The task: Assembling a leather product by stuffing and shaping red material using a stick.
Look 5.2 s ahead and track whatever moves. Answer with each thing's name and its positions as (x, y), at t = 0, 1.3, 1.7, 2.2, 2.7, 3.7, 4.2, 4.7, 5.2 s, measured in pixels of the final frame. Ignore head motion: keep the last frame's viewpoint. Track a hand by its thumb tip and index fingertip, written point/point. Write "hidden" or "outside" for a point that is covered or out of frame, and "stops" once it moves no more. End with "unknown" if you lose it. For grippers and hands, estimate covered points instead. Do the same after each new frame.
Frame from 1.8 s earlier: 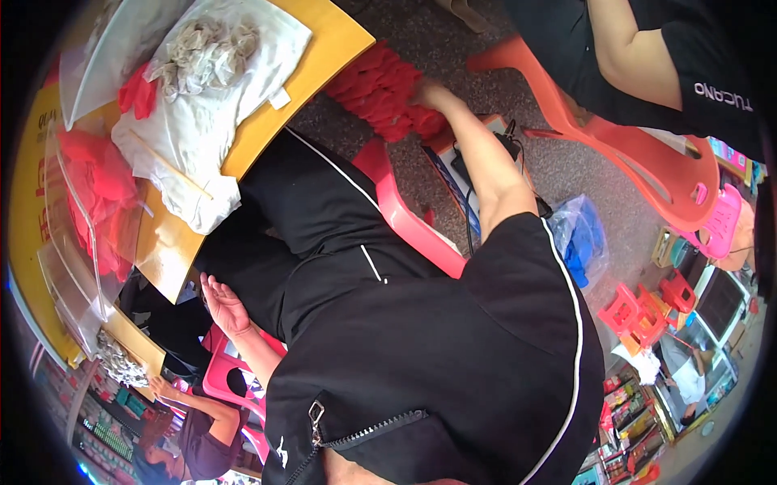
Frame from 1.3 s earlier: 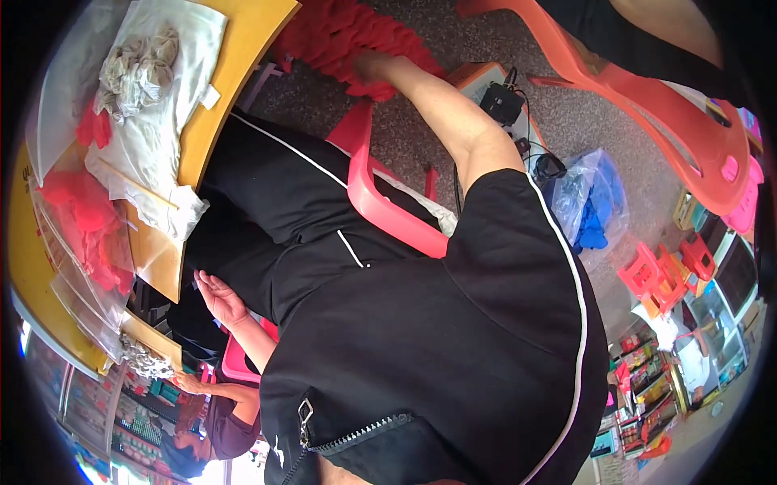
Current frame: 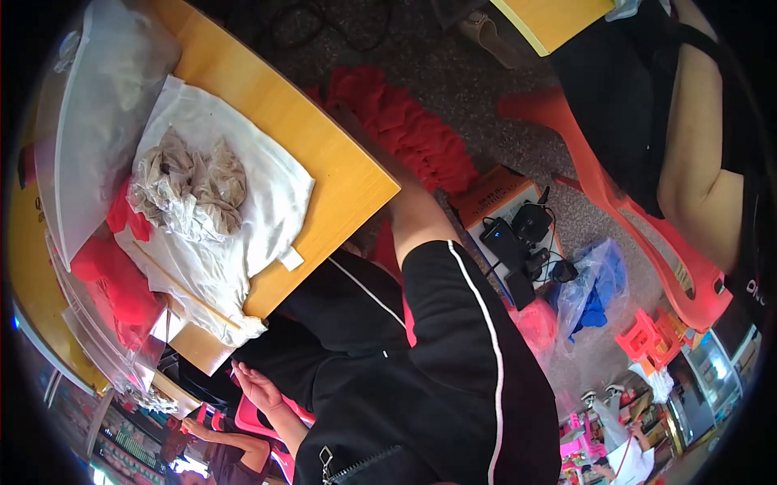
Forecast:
red leather piece: (129, 216) (139, 178) (136, 132) (60, 216) (159, 352) (246, 372) (257, 358) (260, 363) (248, 391)
white woven sack: (315, 433) (315, 433) (315, 433) (315, 433) (315, 433) (336, 406) (336, 395) (331, 411) (320, 444)
left hand: (235, 375)/(230, 359) (256, 347)/(258, 339) (252, 331)/(254, 324) (240, 343)/(239, 337) (329, 422)/(341, 417) (333, 389)/(331, 402) (321, 392)/(323, 392) (320, 407)/(317, 406) (227, 424)/(229, 401)
right hand: (328, 130)/(329, 122) (113, 190)/(108, 183) (114, 145)/(110, 140) (60, 235)/(55, 212) (164, 376)/(158, 367) (244, 391)/(242, 389) (254, 376)/(252, 374) (254, 380)/(252, 378) (245, 405)/(240, 403)

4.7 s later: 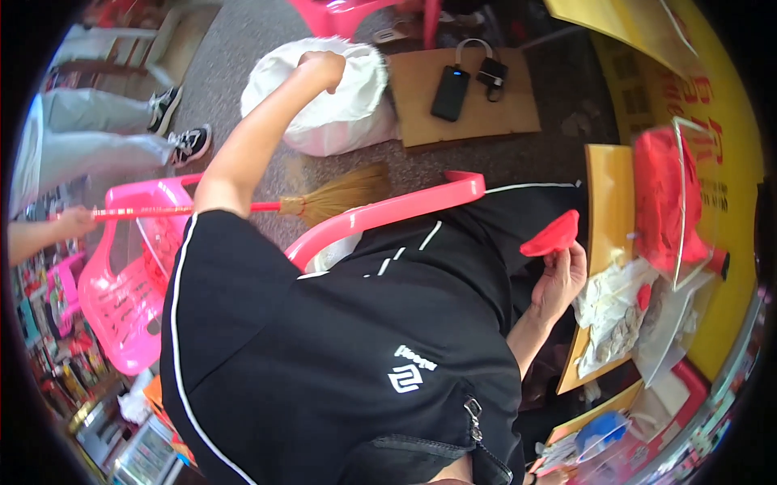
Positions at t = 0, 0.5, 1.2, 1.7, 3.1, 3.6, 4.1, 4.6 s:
red leather piece: (552, 235) (577, 236) (592, 236) (588, 207) (611, 245) (601, 252) (594, 245) (587, 247)
wooden stick: (614, 286) (614, 286) (616, 275) (607, 288) (582, 271) (582, 275) (572, 268) (564, 271)
white woven sack: (318, 97) (340, 111) stops
left hand: (332, 84)/(329, 71) (607, 207)/(595, 217) (611, 210)/(609, 222) (603, 174)/(606, 191) (616, 230)/(622, 227) (605, 236)/(604, 244) (606, 236)/(615, 232) (598, 247)/(610, 234)
right hand: (565, 244)/(565, 239) (585, 253)/(589, 248) (609, 277)/(616, 280) (581, 330)/(584, 316) (572, 288)/(564, 276) (575, 288)/(567, 277) (567, 282)/(563, 271) (558, 285)/(553, 277)

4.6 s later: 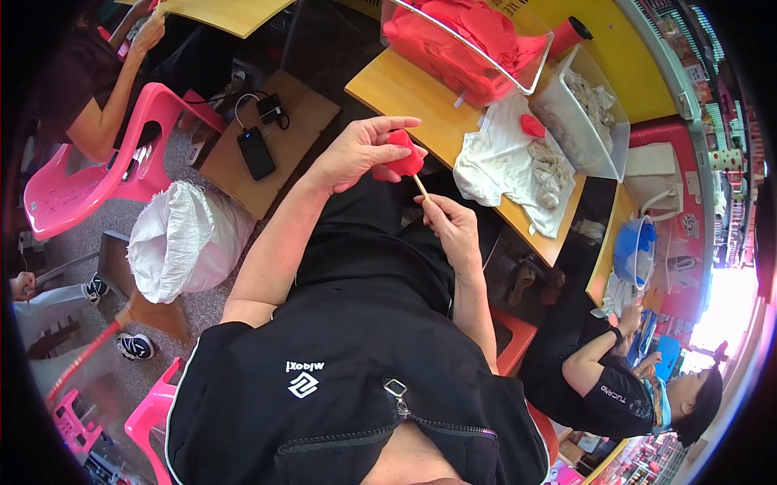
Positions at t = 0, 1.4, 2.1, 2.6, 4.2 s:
red leather piece: (404, 155) (403, 151) (407, 150) (395, 142) (403, 111)
wooden stick: (421, 188) (415, 185) (416, 187) (408, 174) (407, 156)
left hand: (407, 147)/(418, 125) (399, 129)/(416, 136) (395, 125)/(415, 132) (384, 115)/(401, 120) (386, 106)/(401, 97)
right hand: (427, 203)/(419, 201) (419, 197)/(407, 198) (420, 201)/(407, 202) (412, 187)/(400, 189) (415, 176)/(404, 178)

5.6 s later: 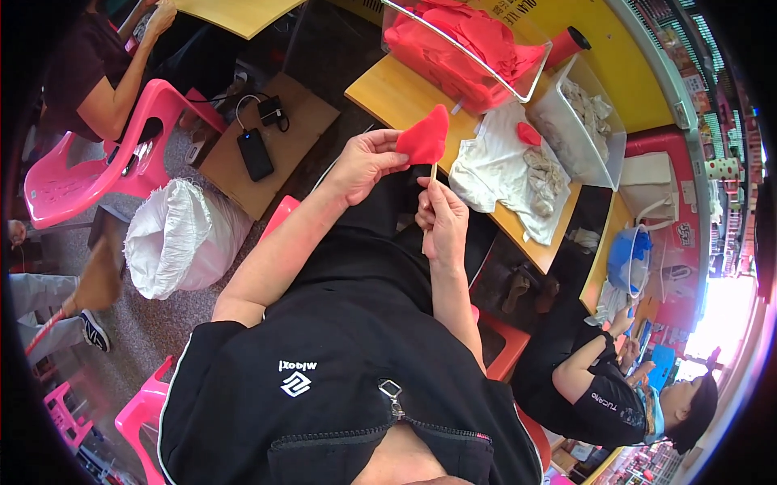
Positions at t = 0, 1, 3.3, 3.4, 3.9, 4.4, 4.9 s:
red leather piece: (425, 137) (389, 154) (399, 154) (399, 154) (400, 154) (394, 158) (396, 165)
wooden stick: (432, 177) (406, 185) (412, 186) (413, 186) (412, 185) (414, 188) (409, 192)
left hand: (403, 152)/(410, 134) (387, 129)/(393, 133) (398, 136)/(407, 138) (398, 136)/(406, 137) (401, 137)/(407, 137) (404, 145)/(407, 146) (409, 160)/(407, 161)
right hand: (438, 184)/(422, 179) (409, 195)/(398, 195) (421, 192)/(409, 212) (420, 193)/(409, 212) (421, 189)/(410, 209) (421, 195)/(415, 211) (413, 197)/(407, 215)

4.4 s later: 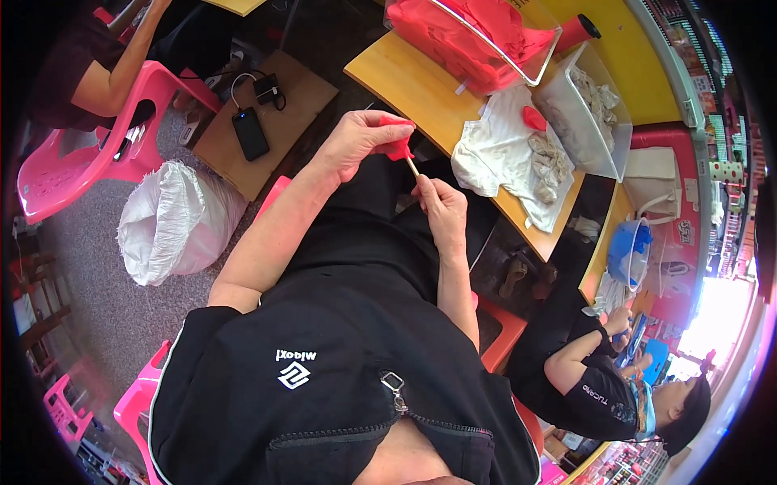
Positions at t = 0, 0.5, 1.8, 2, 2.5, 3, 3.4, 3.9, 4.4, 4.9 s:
wooden stick: (414, 170) (409, 174) (410, 171) (416, 165) (408, 167) (406, 172) (402, 162) (413, 154) (421, 167) (407, 166)
left hand: (406, 125)/(408, 126) (410, 141)/(408, 142) (398, 114)/(409, 119) (387, 108)/(398, 112) (392, 110)/(401, 113) (394, 115)/(403, 114) (390, 110)/(394, 111) (386, 106)/(393, 104) (404, 128)/(408, 129) (394, 112)/(403, 119)
right hand: (422, 178)/(415, 194) (413, 179)/(406, 197) (420, 174)/(406, 194) (426, 171)/(411, 191) (415, 174)/(403, 192) (413, 170)/(404, 188) (405, 170)/(394, 185) (415, 162)/(406, 177) (423, 171)/(420, 179) (409, 168)/(402, 186)

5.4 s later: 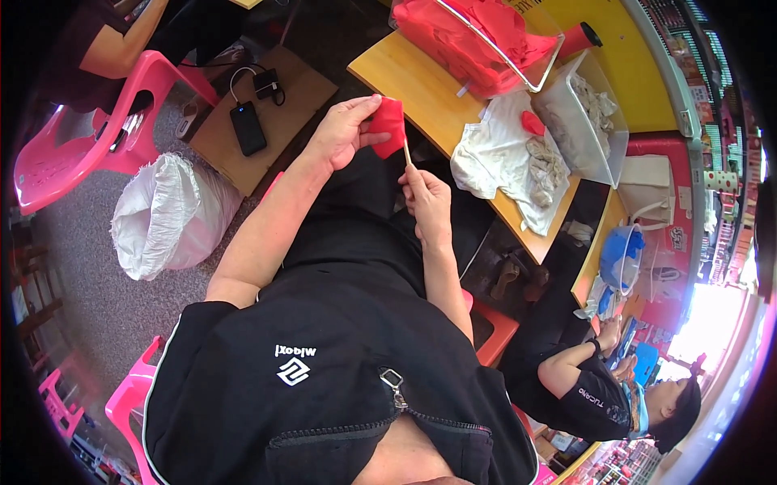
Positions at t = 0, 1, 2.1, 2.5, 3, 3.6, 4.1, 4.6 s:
red leather piece: (387, 126) (390, 132) (415, 108) (420, 117) (436, 97) (427, 88) (453, 129) (441, 161)
wooden stick: (408, 158) (401, 159) (417, 145) (439, 146) (452, 128) (477, 143) (504, 124) (439, 130)
left hand: (379, 97)/(391, 105) (385, 107)/(389, 105) (416, 93)/(421, 93) (430, 109)/(431, 109) (427, 75)/(422, 80) (402, 79)/(405, 81) (433, 99)/(434, 114) (440, 155)/(440, 135)
right hand: (410, 168)/(400, 183) (407, 168)/(394, 184) (423, 156)/(409, 174) (448, 156)/(444, 165) (453, 136)/(455, 142) (467, 162)/(461, 164) (479, 135)/(472, 139) (454, 158)/(459, 159)

